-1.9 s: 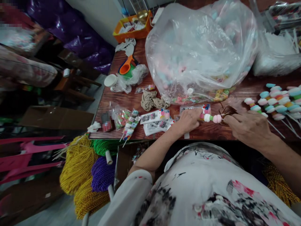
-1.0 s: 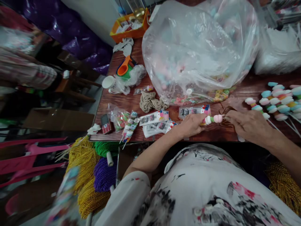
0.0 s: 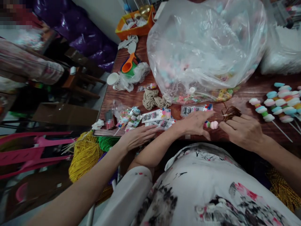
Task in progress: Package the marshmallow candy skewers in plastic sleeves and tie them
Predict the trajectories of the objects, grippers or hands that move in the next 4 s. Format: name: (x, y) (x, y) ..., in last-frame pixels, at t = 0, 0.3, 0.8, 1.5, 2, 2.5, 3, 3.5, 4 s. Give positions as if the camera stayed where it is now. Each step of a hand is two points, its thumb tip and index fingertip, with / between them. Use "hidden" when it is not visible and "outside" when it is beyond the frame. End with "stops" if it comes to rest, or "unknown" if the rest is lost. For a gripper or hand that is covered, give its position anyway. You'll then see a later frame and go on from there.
pastel marshmallow skewer: (208, 125) (211, 123) (212, 119) (211, 119) (202, 122) (202, 125) (206, 123) (195, 114) (187, 114)
clear printed plastic sleeve: (203, 126) (205, 124) (207, 118) (203, 118) (198, 122) (200, 127) (194, 119) (183, 106) (179, 108)
left hand: (210, 135)/(214, 118) (207, 129)/(207, 126) (201, 121)/(208, 115) (197, 120)/(204, 115) (209, 131)/(201, 122) (201, 129)/(203, 123) (208, 129)/(208, 121) (176, 90)/(188, 103) (165, 92)/(181, 104)
right hand: (227, 126)/(222, 127) (230, 125)/(226, 127) (226, 121)/(225, 125) (229, 122)/(230, 128) (223, 125)/(218, 125) (217, 127)/(219, 133) (220, 129)/(218, 131) (212, 125)/(207, 123) (203, 126)/(199, 123)

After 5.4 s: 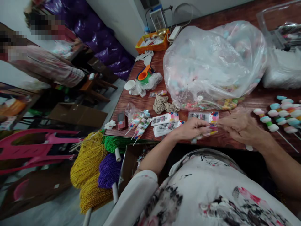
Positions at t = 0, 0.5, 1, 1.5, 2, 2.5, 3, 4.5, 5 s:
pastel marshmallow skewer: (207, 128) (213, 131) (206, 132) (205, 144) (198, 142) (201, 137) (204, 132) (208, 125) (208, 142)
clear printed plastic sleeve: (201, 134) (213, 135) (204, 137) (201, 145) (194, 143) (198, 140) (202, 137) hidden (204, 144)
gold twist tie: hidden hidden hidden hidden hidden hidden hidden (215, 122) (222, 136)
left hand: (214, 128)/(210, 132) (213, 122)/(214, 126) (213, 125)/(212, 130) (217, 139)/(211, 142) (208, 138)/(203, 142) (210, 138)/(209, 142) (207, 125)/(208, 130) (214, 122)/(211, 130) (222, 141)/(218, 145)
right hand: (225, 123)/(217, 126) (216, 124)/(213, 123) (214, 122)/(213, 122) (218, 132)/(214, 135) (212, 136)/(206, 134) (218, 133)/(216, 138) (229, 111)/(229, 111) (218, 125)/(219, 114) (225, 140)/(224, 143)

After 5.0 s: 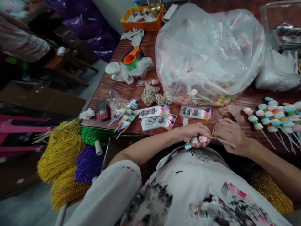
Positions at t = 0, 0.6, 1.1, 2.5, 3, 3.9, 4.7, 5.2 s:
pastel marshmallow skewer: (199, 139) (198, 150) (210, 126) hidden hidden hidden hidden hidden
clear printed plastic sleeve: (195, 141) (193, 149) (210, 128) hidden hidden hidden hidden hidden
pastel marshmallow skewer: (255, 122) (255, 122) (255, 122) (255, 122) (255, 122) (253, 120) (247, 103) (254, 109)
gold twist tie: (213, 134) (210, 155) (210, 113) hidden hidden hidden hidden hidden
left hand: (213, 139)/(208, 142) (210, 157)/(206, 159) (212, 143)/(209, 141) (143, 153)/(146, 147) (197, 117)/(198, 117) (195, 117)/(196, 118) (195, 115)/(196, 115) (195, 114)/(196, 115)
right hand: (216, 139)/(215, 141) (215, 155)/(211, 156) (215, 118)/(211, 121) (190, 137)/(189, 140) (227, 138)/(223, 136) (268, 135)/(268, 133) (274, 96)/(271, 98) (278, 105)/(273, 110)

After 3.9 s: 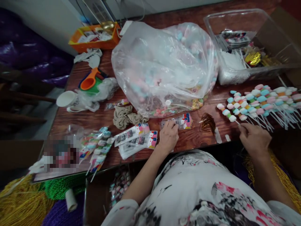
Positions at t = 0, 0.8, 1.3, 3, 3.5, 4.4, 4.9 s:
pastel marshmallow skewer: (229, 116) (216, 104) (224, 107) hidden (198, 127) (199, 126) (200, 125)
clear printed plastic sleeve: (178, 124) (180, 126) (180, 126) (181, 128) (180, 128) (179, 127) (181, 129)
right hand: (243, 126)/(243, 124) (234, 95)/(233, 96) (240, 101)/(239, 105) unknown

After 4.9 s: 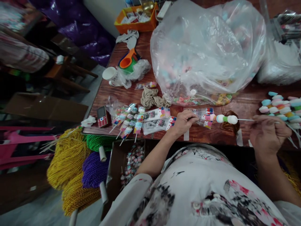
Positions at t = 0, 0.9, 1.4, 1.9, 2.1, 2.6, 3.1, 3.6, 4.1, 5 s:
pastel marshmallow skewer: (225, 119) (223, 117) (214, 119) (212, 122) (212, 123) (210, 122) (212, 122) (209, 128) (208, 128) (208, 125)
clear printed plastic sleeve: (200, 120) (201, 121) (204, 122) (204, 122) (207, 125) (205, 123) (207, 123) (205, 129) (205, 129) (203, 125)
left hand: (198, 119)/(198, 120) (212, 131)/(209, 121) (220, 134)/(210, 126) (222, 135)/(211, 126) (220, 139)/(215, 120) (214, 130)/(211, 124) (212, 134)/(210, 123) (216, 145)/(217, 122) (221, 141)/(215, 132) (211, 130)/(205, 124)
right hand: (266, 119)/(259, 121) (263, 109)/(254, 112) (241, 103)/(235, 109) unknown

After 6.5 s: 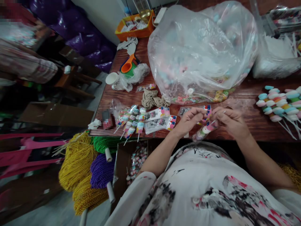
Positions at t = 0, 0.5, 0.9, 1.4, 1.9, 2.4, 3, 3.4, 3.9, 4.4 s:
pastel marshmallow skewer: (207, 129) (205, 128) (207, 125) (206, 123) (202, 138) (194, 143) (200, 128) (198, 125) (206, 123) (203, 129)
clear printed plastic sleeve: (203, 132) (202, 132) (205, 130) (203, 126) (198, 140) (190, 144) (193, 135) (195, 130) (204, 127) (200, 132)
left hand: (207, 119)/(205, 118) (211, 120)/(207, 125) (205, 115)/(209, 116) (213, 122)/(209, 128) (216, 135)/(209, 139) (206, 139)/(199, 144) (206, 127)/(205, 131) (202, 120)/(201, 122) (211, 118)/(212, 120) (210, 121)/(209, 123)
right hand: (216, 116)/(211, 123) (210, 115)/(206, 116) (212, 117)/(212, 119) (214, 116)/(212, 118) (216, 126)/(212, 129) (209, 139)/(203, 139) (231, 117)/(228, 116) (222, 108)/(221, 109) (216, 121)/(211, 119) (212, 124)/(213, 113)

